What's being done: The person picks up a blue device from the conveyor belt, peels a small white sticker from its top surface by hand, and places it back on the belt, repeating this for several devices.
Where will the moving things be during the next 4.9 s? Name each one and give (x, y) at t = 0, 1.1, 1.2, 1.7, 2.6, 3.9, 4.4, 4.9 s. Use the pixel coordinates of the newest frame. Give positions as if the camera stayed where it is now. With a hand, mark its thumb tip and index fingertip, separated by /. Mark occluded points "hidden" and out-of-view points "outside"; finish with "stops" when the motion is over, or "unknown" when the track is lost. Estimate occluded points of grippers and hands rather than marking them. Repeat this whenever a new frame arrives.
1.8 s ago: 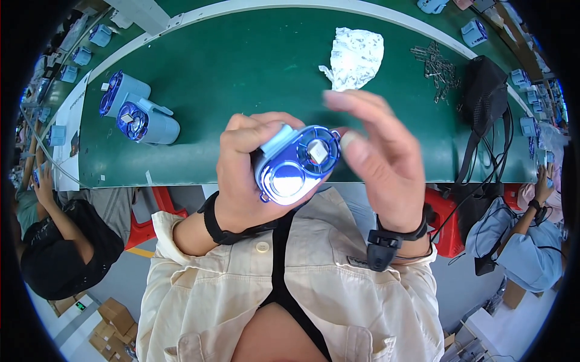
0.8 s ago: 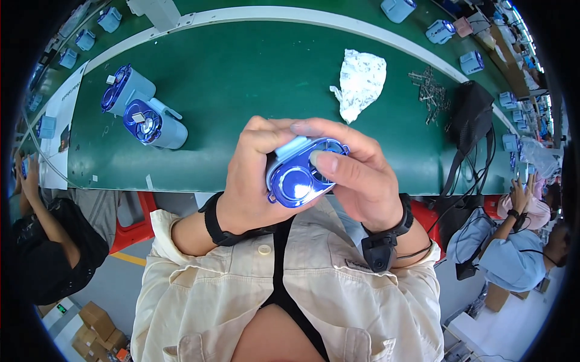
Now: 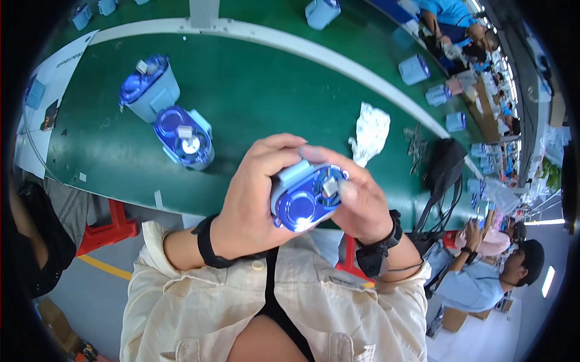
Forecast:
light blue device with purple top: (306, 194) (392, 55) stops
light blue device with purple top: (185, 138) (231, 174) (239, 175) (323, 231) (335, 222) (331, 213) (329, 205) (333, 222)
left hand: (320, 209)/(301, 152) (262, 175)/(208, 131) (270, 179)/(216, 135) (328, 256)/(349, 182) (326, 217)/(351, 183) (321, 212)/(350, 179) (322, 212)/(344, 176) (330, 231)/(345, 189)
right hand: (341, 188)/(298, 146) (287, 165)/(284, 120) (284, 182)/(282, 128) (333, 255)/(324, 203) (362, 230)/(374, 213) (360, 212)/(376, 201) (351, 218)/(361, 195) (360, 215)/(348, 182)

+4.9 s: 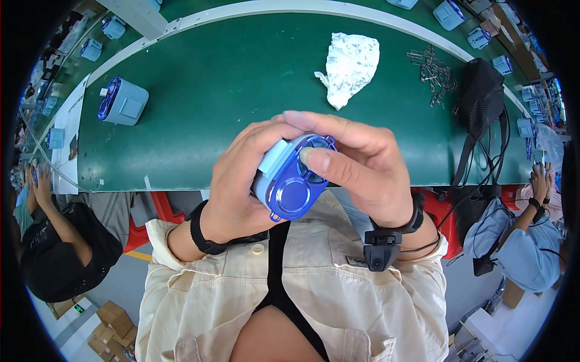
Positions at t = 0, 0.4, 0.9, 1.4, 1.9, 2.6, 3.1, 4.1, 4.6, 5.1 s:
light blue device with purple top: (293, 176) (292, 176) (291, 175) (286, 166) (273, 155) (263, 141) outside outside stops
light blue device with purple top: hidden hidden hidden hidden hidden hidden outside (155, 76) (257, 166) (280, 164)
left hand: (307, 189)/(296, 130) (307, 187)/(291, 130) (307, 180)/(287, 130) (296, 160)/(266, 116) (288, 155)/(250, 112) (290, 164)/(221, 90) (248, 146)/(177, 84) (236, 154)/(173, 82) (298, 199)/(278, 119) (294, 167)/(267, 112)
right hand: (314, 159)/(289, 119) (316, 146)/(274, 119) (306, 153)/(276, 117) (297, 137)/(264, 106) (283, 122)/(245, 101) (230, 198)/(238, 61) outside (222, 100)/(159, 48) (308, 169)/(283, 140) (310, 138)/(315, 133)

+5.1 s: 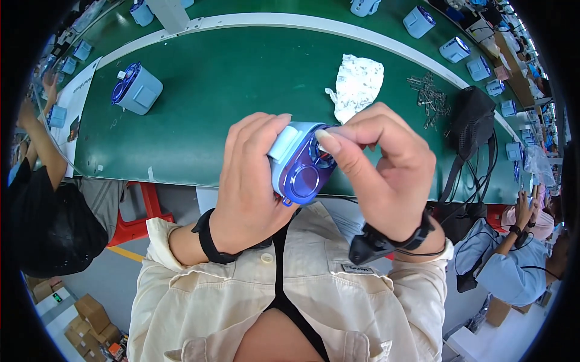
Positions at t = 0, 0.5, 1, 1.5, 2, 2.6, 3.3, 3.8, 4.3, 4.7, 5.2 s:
light blue device with purple top: (302, 163) (291, 156) (306, 169) (305, 177) (304, 170) (293, 163) (285, 157) (286, 156) (271, 161) (276, 166) (267, 143)
left hand: (300, 172)/(289, 118) (290, 163)/(268, 121) (309, 186)/(290, 130) (304, 189)/(286, 140) (304, 185)/(280, 137) (303, 190)/(273, 131) (299, 188)/(271, 132) (299, 188)/(272, 130) (301, 188)/(278, 134) (301, 189)/(280, 140) (304, 179)/(272, 120)
right hand: (324, 145)/(329, 142) (312, 161)/(314, 139) (314, 157)/(304, 118) (313, 161)/(280, 125) (312, 163)/(282, 120) (314, 152)/(278, 116) (317, 139)/(275, 118) (296, 144)/(273, 122) (314, 160)/(281, 115) (313, 167)/(287, 116) (281, 182)/(284, 94)

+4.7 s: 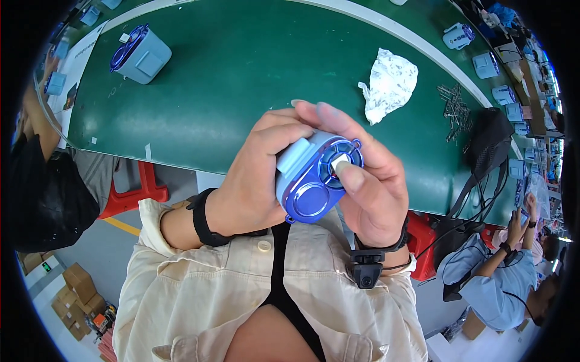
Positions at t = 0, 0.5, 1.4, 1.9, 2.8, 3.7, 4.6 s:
light blue device with purple top: (317, 176) (313, 147) outside stops
light blue device with purple top: hidden hidden outside outside (316, 170) (288, 151) (295, 186)
left hand: (319, 187)/(311, 134) (325, 177)/(304, 108) (270, 124)/(212, 46) (268, 130)/(202, 43) (340, 194)/(317, 113) (330, 177)/(300, 127) (323, 202)/(315, 136)
right hand: (348, 174)/(320, 106) (312, 188)/(322, 80) outside (295, 5)/outside (353, 159)/(356, 148) (312, 172)/(309, 125) (302, 179)/(283, 122)

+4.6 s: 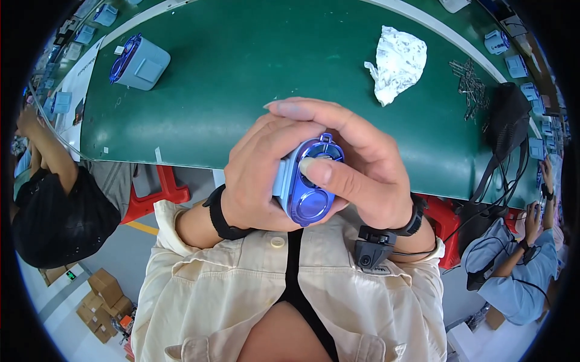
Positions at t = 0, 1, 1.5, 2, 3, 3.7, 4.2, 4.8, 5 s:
light blue device with purple top: (306, 179) (308, 172) (310, 166) (320, 165) (331, 181) (335, 175) (331, 184) (322, 178) (317, 185)
left hand: (337, 195)/(321, 125) (340, 183)/(318, 120) (337, 182)/(318, 111) (337, 174)/(319, 111) (342, 216)/(341, 130) (332, 164)/(325, 119) (342, 194)/(336, 124) (341, 191)/(337, 120) (338, 196)/(340, 130)
right hand: (310, 172)/(286, 114) (321, 152)/(289, 102) (334, 149)/(322, 103) (332, 170)/(346, 144) (360, 174)/(354, 157) (351, 178)/(358, 151) (354, 183)/(348, 149) (344, 171)/(346, 123) (325, 182)/(325, 117)

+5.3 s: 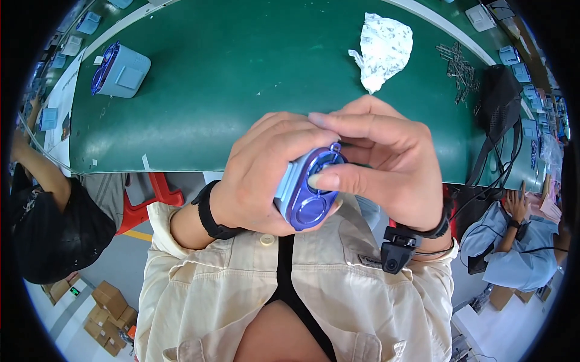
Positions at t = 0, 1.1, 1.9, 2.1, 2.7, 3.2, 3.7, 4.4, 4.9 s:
light blue device with purple top: (308, 187) (302, 161) outside outside outside hidden hidden hidden hidden
light blue device with purple top: hidden hidden outside outside (387, 4) (301, 153) (308, 151) (314, 160) (314, 156)
left hand: (330, 195)/(335, 132) (335, 179)/(315, 104) unknown
right hand: (323, 183)/(310, 118) (318, 145)/(293, 91) outside unknown

